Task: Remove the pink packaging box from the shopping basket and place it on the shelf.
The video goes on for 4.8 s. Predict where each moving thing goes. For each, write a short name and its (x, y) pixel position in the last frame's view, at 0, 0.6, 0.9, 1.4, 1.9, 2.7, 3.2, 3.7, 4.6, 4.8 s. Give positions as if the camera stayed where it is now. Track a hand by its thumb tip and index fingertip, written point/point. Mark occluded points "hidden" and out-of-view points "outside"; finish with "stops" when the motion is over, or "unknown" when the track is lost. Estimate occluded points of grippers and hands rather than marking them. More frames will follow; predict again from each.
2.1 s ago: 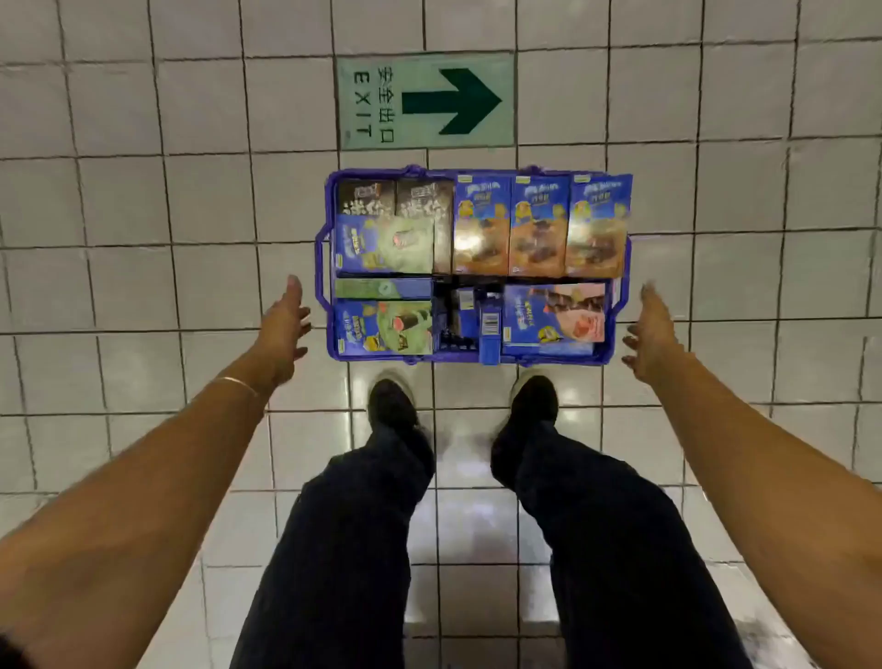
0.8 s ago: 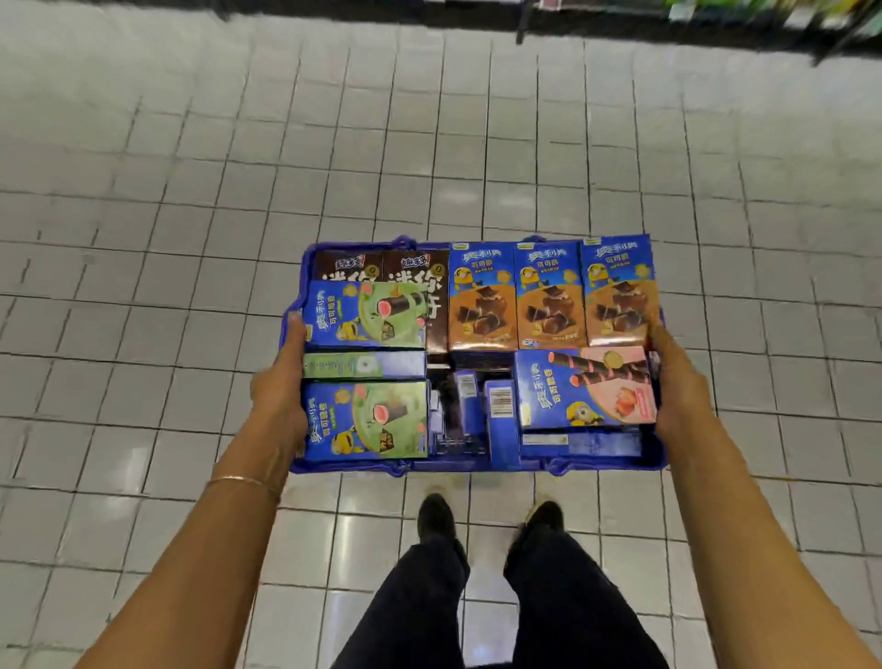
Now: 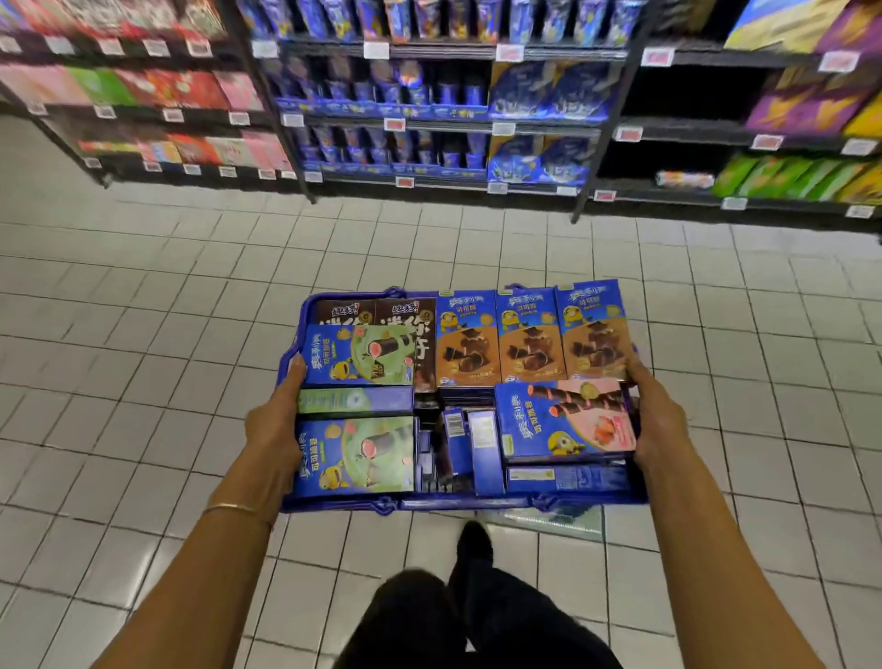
blue shopping basket: (464, 403) (438, 194) (454, 151) (464, 172) (470, 208) (469, 204) stops
pink and blue strawberry wafer box: (565, 418) (508, 207) (512, 164) (506, 186) (504, 213) (502, 212) (502, 212) (484, 175) (463, 185) (462, 184)
pink and blue strawberry wafer box: hidden hidden hidden hidden hidden hidden hidden (486, 195) (497, 211) (498, 201)
left hand: (311, 354)/(320, 386) (334, 156)/(339, 195) (367, 117)/(368, 154) (405, 145)/(403, 172) (421, 188)/(423, 200) (418, 172)/(402, 189) (454, 174)/(452, 181) (471, 172)/(475, 177) (446, 167)/(464, 169) (446, 165)/(463, 168)
right hand: (617, 354)/(617, 382) (545, 160)/(546, 192) (543, 123)/(544, 156) (530, 160)/(527, 174) (524, 196)/(523, 205) (525, 189)/(532, 206) (493, 214)/(499, 191) (471, 178)/(485, 169) (490, 221)/(498, 198) (490, 207)/(502, 189)

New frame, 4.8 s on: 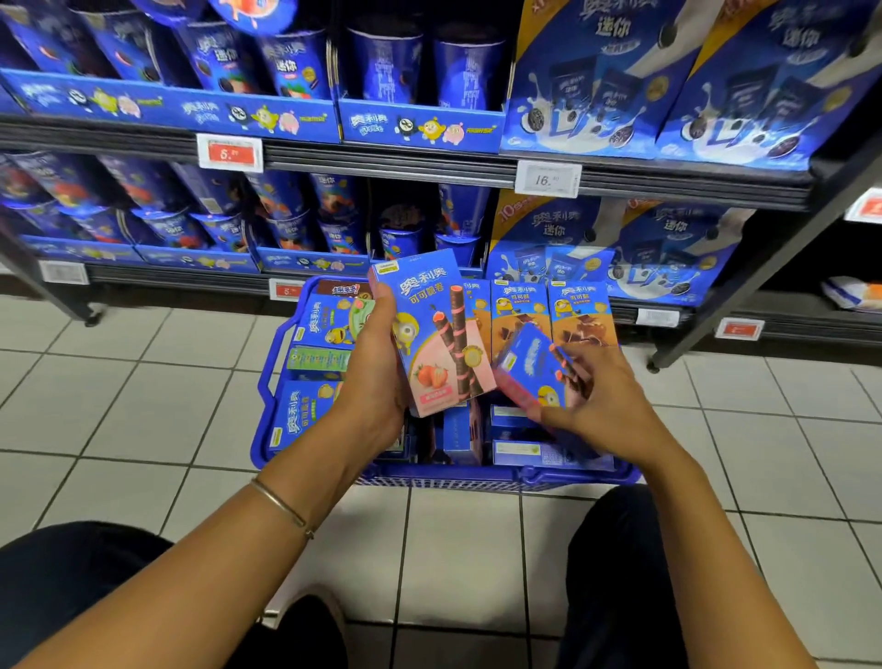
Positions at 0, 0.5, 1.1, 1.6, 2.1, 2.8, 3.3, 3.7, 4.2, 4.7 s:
pink and blue strawberry wafer box: (434, 332) (420, 328) hidden hidden hidden (387, 358) hidden hidden hidden hidden
pink and blue strawberry wafer box: (549, 386) (469, 314) (428, 318) (408, 295) (389, 313) (398, 339) hidden hidden hidden hidden
pink and blue strawberry wafer box: hidden (449, 431) (443, 427) (459, 410) (525, 310) (433, 297) (406, 285) (399, 286) (374, 274) (361, 284)
pink and blue strawberry wafer box: hidden hidden hidden hidden hidden hidden hidden (443, 415) (508, 323) (436, 259)
left hand: (380, 287)/(439, 297) (436, 282)/(465, 288) (406, 274)/(420, 283) (376, 245)/(418, 266) (351, 254)/(397, 281) (346, 245)/(410, 286) (392, 261)/(408, 268) (389, 260)/(402, 269) (357, 249)/(380, 259) (365, 254)/(376, 264)
right hand: (528, 411)/(557, 346) (438, 323)/(500, 279) (452, 429)/(450, 371) (437, 419)/(472, 344) (489, 337)/(591, 297) (467, 322)/(479, 296) (495, 331)/(471, 339) (437, 424)/(458, 377) (559, 326)/(594, 296) (465, 318)/(467, 284)

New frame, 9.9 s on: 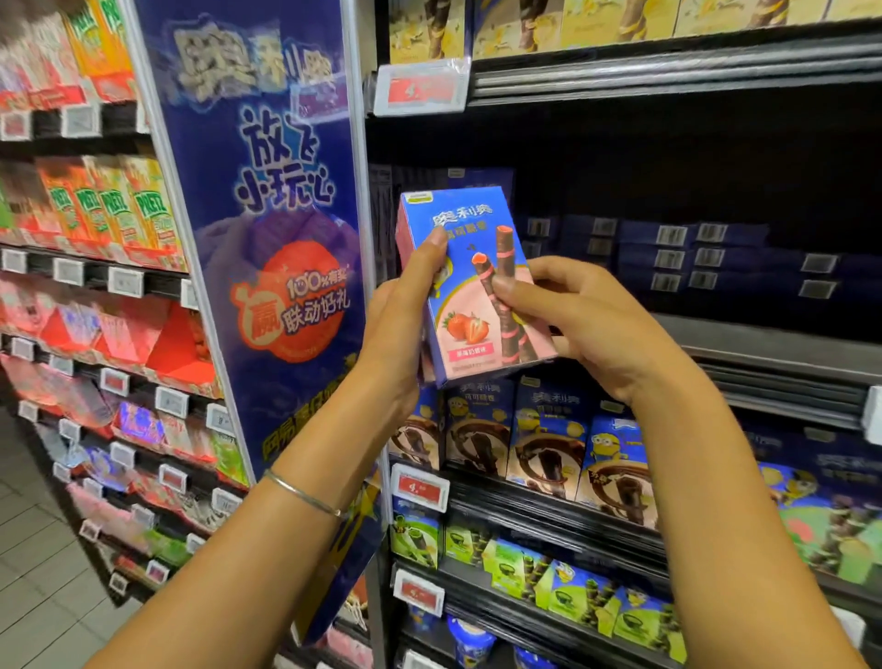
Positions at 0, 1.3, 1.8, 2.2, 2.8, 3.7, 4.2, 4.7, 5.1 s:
pink and blue strawberry wafer box: hidden (451, 270) (456, 265) (453, 268) (476, 261) (582, 212) (618, 242) (649, 241) (616, 237)
pink and blue strawberry wafer box: (475, 283) (565, 240) (549, 235) (544, 233) (550, 229) stops
left hand: (453, 241)/(477, 264) (436, 222)/(440, 256) (437, 215)/(443, 251) (432, 218)/(435, 256) (458, 211)/(454, 242) (463, 201)/(464, 216) (451, 196)/(456, 216) stops
right hand: (491, 281)/(491, 282) (574, 254)/(593, 255) (576, 252)/(582, 261) (564, 259)/(583, 238) (537, 185)/(523, 222) (603, 209)/(604, 208) (646, 255)/(648, 266) (675, 265)/(697, 239) (640, 252)/(660, 229)

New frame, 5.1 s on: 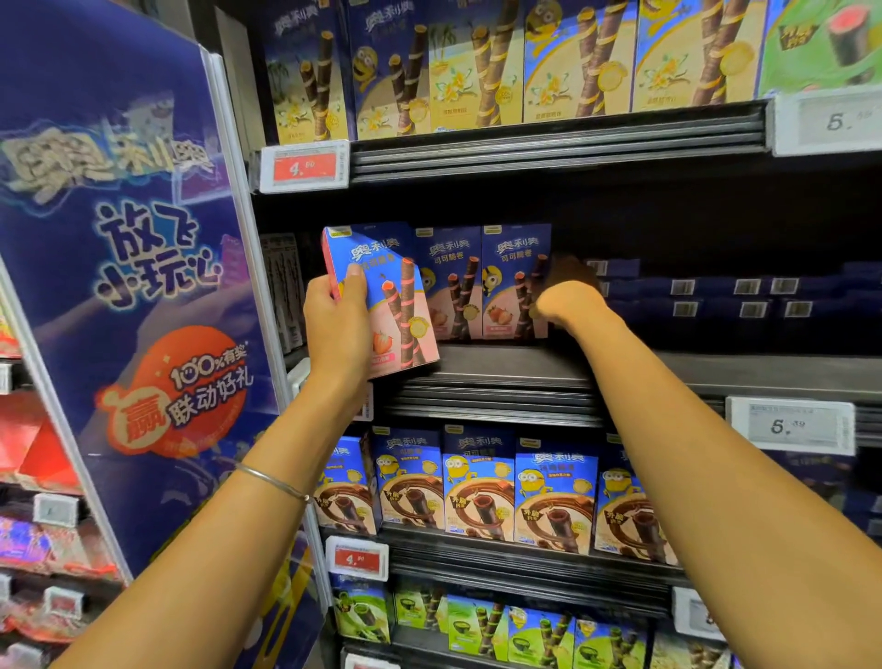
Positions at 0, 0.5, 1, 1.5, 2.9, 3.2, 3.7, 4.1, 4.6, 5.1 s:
pink and blue strawberry wafer box: (384, 299) (410, 294) (552, 271) (606, 283) (584, 283) (582, 288) (582, 288) hidden hidden hidden
pink and blue strawberry wafer box: (385, 270) (385, 270) (385, 270) (389, 278) (384, 283) (379, 288) (379, 288) hidden hidden hidden
left hand: (347, 267)/(355, 282) (378, 264)/(386, 283) (467, 249)/(434, 260) (471, 264)/(431, 206) (415, 240)/(365, 212) (437, 262)/(406, 265) (460, 480)/(463, 458) outside outside outside
right hand: (537, 294)/(551, 271) (534, 263)/(541, 275) (575, 289)/(573, 269) (644, 304)/(650, 292) (618, 293)/(619, 290) (621, 261)/(633, 267) (773, 425)/(697, 410) outside outside outside

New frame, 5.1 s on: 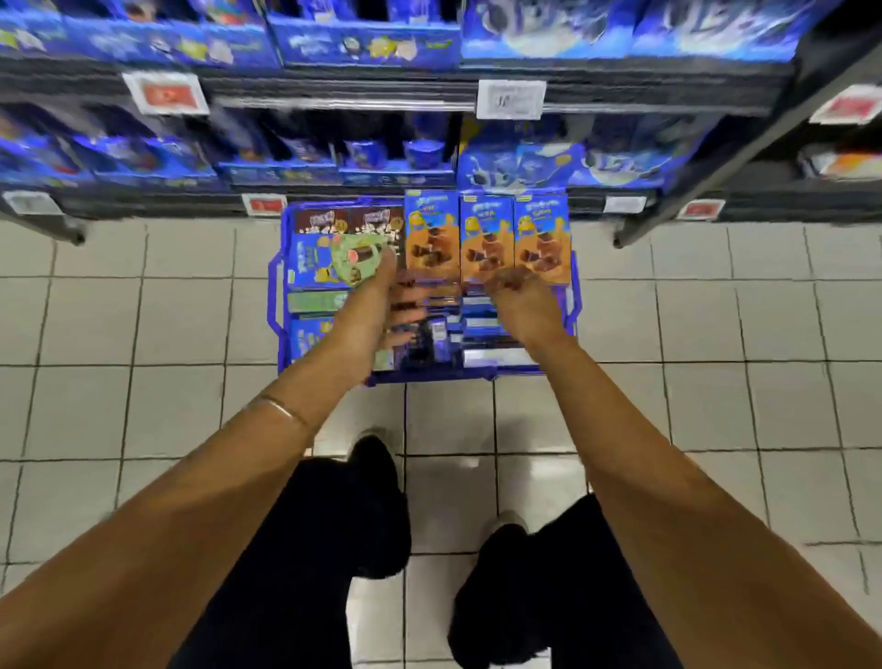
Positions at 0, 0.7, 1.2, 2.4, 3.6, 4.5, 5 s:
pink and blue strawberry wafer box: hidden (503, 325) (506, 332) (417, 279) (409, 291) hidden hidden
pink and blue strawberry wafer box: hidden hidden hidden (501, 336) (458, 298) (420, 292) (407, 282)
pink and blue strawberry wafer box: hidden hidden hidden (499, 375) (499, 375) (491, 361) (506, 303)
left hand: (386, 247)/(425, 276) (413, 249)/(453, 275) (407, 260)/(448, 284) (393, 245)/(411, 253) (385, 242)/(435, 264) (401, 244)/(427, 251) (386, 236)/(407, 240)
right hand: (488, 277)/(487, 284) (486, 317)/(486, 295) (479, 335)/(490, 312) (475, 290)/(482, 298) (484, 240)/(485, 266) (463, 376)/(466, 345) (526, 235)/(504, 239)

